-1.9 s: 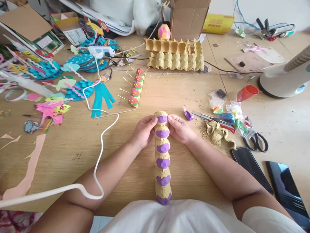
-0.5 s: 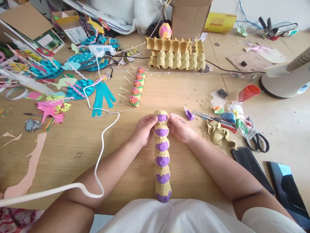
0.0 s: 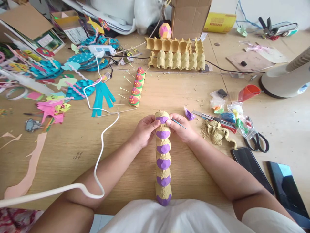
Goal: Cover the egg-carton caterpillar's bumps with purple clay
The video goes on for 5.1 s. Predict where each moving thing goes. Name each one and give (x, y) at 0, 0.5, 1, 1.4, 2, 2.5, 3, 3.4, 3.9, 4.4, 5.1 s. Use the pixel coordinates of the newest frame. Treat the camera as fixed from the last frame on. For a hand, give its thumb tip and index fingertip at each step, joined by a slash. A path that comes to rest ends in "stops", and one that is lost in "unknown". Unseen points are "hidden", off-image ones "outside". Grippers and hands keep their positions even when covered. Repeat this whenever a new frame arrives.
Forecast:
left hand: (161, 120)/(159, 122) (160, 119)/(160, 121) (161, 119)/(162, 118) (162, 121)/(160, 122) (161, 119)/(162, 116) (162, 121)/(161, 122) (161, 120)/(162, 119) stops

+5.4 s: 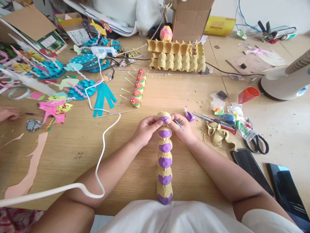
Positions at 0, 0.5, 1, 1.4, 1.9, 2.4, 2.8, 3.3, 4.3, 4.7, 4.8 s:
right hand: (163, 121)/(171, 124) (165, 119)/(171, 125) (164, 120)/(171, 125) (164, 120)/(171, 125) (163, 121)/(172, 125) (168, 116)/(170, 125) (163, 119)/(168, 122) (165, 116)/(171, 125) (163, 119)/(170, 124) (166, 117)/(169, 124) (167, 117)/(170, 124)

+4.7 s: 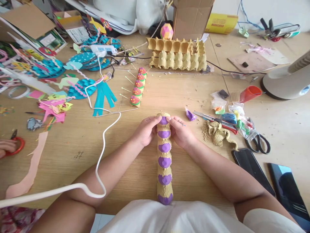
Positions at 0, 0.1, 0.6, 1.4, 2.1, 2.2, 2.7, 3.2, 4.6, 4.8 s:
right hand: (167, 116)/(170, 124) (167, 117)/(170, 123) (168, 117)/(171, 124) (170, 116)/(170, 123) (170, 115)/(171, 122) (170, 115)/(171, 121) (168, 118)/(169, 122) (168, 116)/(168, 122) (175, 111)/(172, 118) (177, 112)/(178, 112)

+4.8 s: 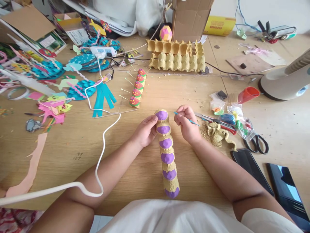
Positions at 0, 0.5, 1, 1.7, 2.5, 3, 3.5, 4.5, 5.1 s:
thin blue sculpting tool: (186, 118) (178, 121) (176, 121) (176, 120) (176, 122) (176, 121) (176, 121) stops
right hand: (176, 112)/(177, 113) (169, 121)/(169, 120) (164, 122)/(170, 123) (164, 119)/(171, 122) (163, 119)/(172, 122) (167, 120)/(174, 122) (166, 120)/(172, 123) stops

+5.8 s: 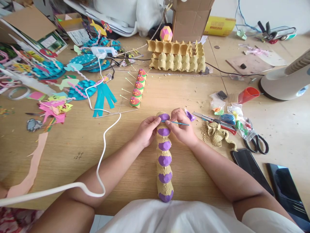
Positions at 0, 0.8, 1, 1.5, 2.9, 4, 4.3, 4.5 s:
thin blue sculpting tool: (176, 122) (178, 121) (177, 121) (176, 123) (177, 124) (184, 115) (180, 118) (182, 115)
right hand: (165, 121)/(172, 124) (167, 119)/(174, 123) (167, 120)/(173, 123) (166, 122)/(172, 124) (166, 122)/(172, 125) (174, 113)/(179, 117) (172, 117)/(176, 118) (176, 112)/(177, 114)

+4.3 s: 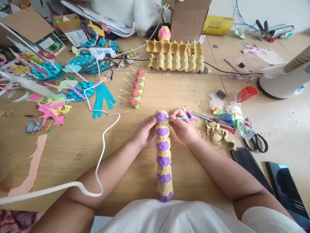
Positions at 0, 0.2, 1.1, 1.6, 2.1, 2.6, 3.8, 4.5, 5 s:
right hand: (170, 117)/(175, 118) (174, 112)/(176, 114) (169, 116)/(168, 120) (170, 114)/(165, 118) (168, 117)/(169, 123) (168, 115)/(169, 122) (164, 116)/(170, 123) unknown

